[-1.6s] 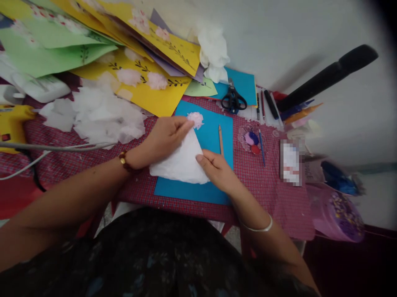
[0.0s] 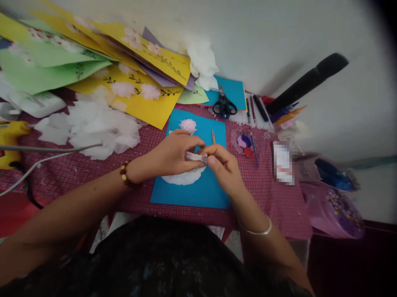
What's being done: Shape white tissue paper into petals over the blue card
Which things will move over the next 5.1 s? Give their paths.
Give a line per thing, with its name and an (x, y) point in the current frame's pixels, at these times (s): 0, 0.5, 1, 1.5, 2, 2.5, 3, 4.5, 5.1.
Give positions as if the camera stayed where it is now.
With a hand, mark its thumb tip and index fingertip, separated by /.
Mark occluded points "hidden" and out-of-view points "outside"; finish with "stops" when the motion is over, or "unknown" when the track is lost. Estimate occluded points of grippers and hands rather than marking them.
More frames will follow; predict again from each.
white tissue paper sheet: (185, 170) (170, 152) (167, 160) (179, 173) (173, 151) (180, 170) (179, 172) (178, 166) (176, 165)
left hand: (205, 161)/(204, 153) (177, 117)/(167, 130) (172, 135)/(162, 141) (195, 153)/(191, 158) (198, 169)/(195, 174) (199, 161)/(195, 166) (193, 161)/(195, 163) (197, 164)/(193, 169) (194, 162)/(187, 171)
right hand: (206, 156)/(202, 160) (188, 159)/(191, 169) (184, 170)/(193, 183) (193, 157)/(198, 159) (202, 157)/(202, 157) (202, 159)/(194, 158) (201, 160)/(193, 157) (198, 159)/(199, 160) (198, 159)/(199, 162)

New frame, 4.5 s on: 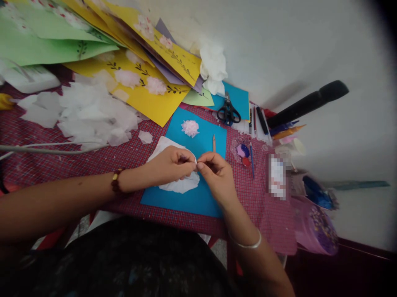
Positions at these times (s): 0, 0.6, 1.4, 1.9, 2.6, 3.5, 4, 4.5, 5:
white tissue paper sheet: (176, 167) (173, 167) (173, 169) (172, 169) (173, 172) (173, 172) (179, 173) (182, 173) (192, 148)
left hand: (196, 168)/(191, 173) (193, 166)/(185, 174) (193, 167)/(196, 172) (193, 166)/(188, 175) (195, 164)/(193, 166) (194, 163)/(192, 166) (192, 161)/(188, 161) (196, 163)/(190, 162) (175, 125)/(169, 127)
right hand: (197, 163)/(199, 165) (198, 163)/(199, 166) (200, 160)/(200, 163) (197, 162)/(198, 166) (197, 161)/(198, 164) (197, 160)/(198, 164) (203, 156)/(204, 160) (203, 156)/(204, 153) (209, 154)/(210, 149)

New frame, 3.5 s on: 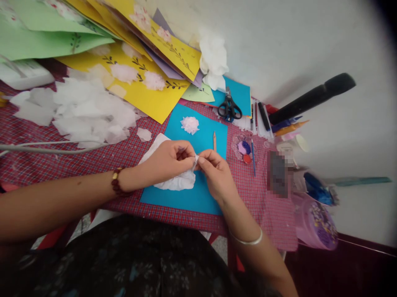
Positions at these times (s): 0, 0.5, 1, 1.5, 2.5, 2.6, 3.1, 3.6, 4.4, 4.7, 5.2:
white tissue paper sheet: (173, 170) (178, 171) (182, 171) (192, 146) (194, 149) (194, 148) (189, 150) (191, 159) (189, 159) (195, 153) (193, 159)
left hand: (194, 161)/(192, 163) (192, 159)/(188, 159) (196, 161)/(190, 160) (173, 121)/(167, 124) (201, 166)/(195, 170) (203, 167)/(196, 172) (201, 165)/(197, 168) (197, 160)/(192, 160) (199, 150)/(195, 137) (185, 134)/(185, 121) (189, 150)/(196, 153)
right hand: (197, 158)/(199, 162) (204, 154)/(205, 158) (203, 153)/(204, 150) (210, 151)/(210, 147) (206, 170)/(205, 171) (203, 171)/(202, 171) (203, 162)/(206, 166) (213, 155)/(211, 160) (211, 153)/(211, 158) (224, 144)/(224, 151) (216, 151)/(218, 156)

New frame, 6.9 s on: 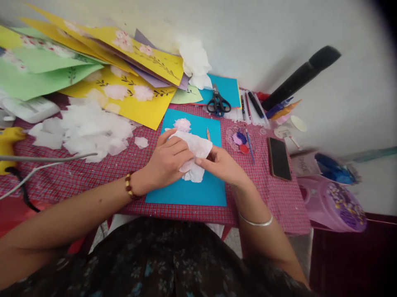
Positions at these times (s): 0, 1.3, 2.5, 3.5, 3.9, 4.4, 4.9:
white tissue paper sheet: (194, 154) (193, 158) (194, 151) (195, 150) (197, 148) (197, 147) (204, 144)
left hand: (191, 158)/(190, 160) (195, 164)/(189, 163) (192, 157)/(188, 144) (186, 154)/(182, 158) (195, 162)/(189, 156) (188, 159)/(191, 155) (191, 164)/(198, 167)
right hand: (195, 159)/(193, 153) (198, 153)/(202, 157) (199, 154)/(193, 149) (197, 155)/(197, 156) (196, 155)/(200, 158) (200, 150)/(198, 150) (200, 148)/(201, 149)

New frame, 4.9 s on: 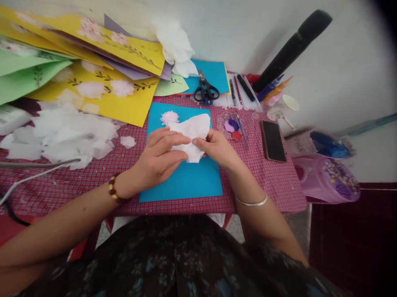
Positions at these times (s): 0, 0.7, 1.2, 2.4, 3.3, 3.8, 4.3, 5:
white tissue paper sheet: (192, 136) (186, 138) (193, 143) (192, 133) (168, 184) (155, 186) (173, 176) (168, 175)
left hand: (179, 158)/(186, 160) (171, 154)/(184, 151) (180, 164)/(190, 169) (194, 159)/(190, 162) (179, 163)/(163, 164) (158, 172)/(161, 171) (171, 184)/(168, 164) (157, 164)/(168, 158)
right hand: (189, 140)/(191, 141) (196, 145)/(199, 145) (199, 139)/(206, 140) (203, 130)/(207, 135) (175, 168)/(182, 172) (171, 162)/(180, 169) (179, 173)/(176, 156) (185, 171)/(174, 171)

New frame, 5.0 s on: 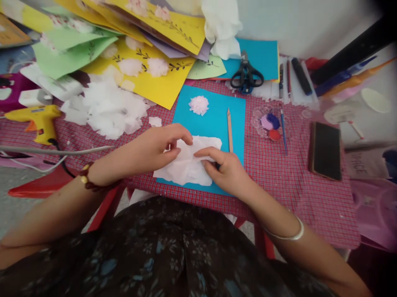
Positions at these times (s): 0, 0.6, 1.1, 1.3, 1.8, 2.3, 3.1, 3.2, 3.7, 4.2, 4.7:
white tissue paper sheet: (188, 162) (192, 164) (191, 162) (190, 165) (194, 164) (200, 186) (209, 170) (209, 171) (206, 173) (209, 177) (209, 175)
left hand: (179, 148)/(191, 144) (181, 151)/(182, 158) (181, 141)/(181, 133) (187, 137)/(188, 130) (190, 139)/(199, 118) (193, 165)/(209, 142) (205, 132)/(195, 143) (203, 133)/(192, 145) (208, 137)/(197, 147) (214, 143)/(206, 147) (211, 137)/(200, 150)
right hand: (205, 162)/(194, 159) (208, 163)/(202, 158) (206, 139)/(203, 133) (199, 142)/(194, 136) (211, 150)/(211, 138) (206, 152)/(209, 159) (225, 139)/(229, 150) (226, 139)/(229, 150) (224, 135)/(225, 144) (224, 139)/(227, 148) (226, 143)/(229, 147)

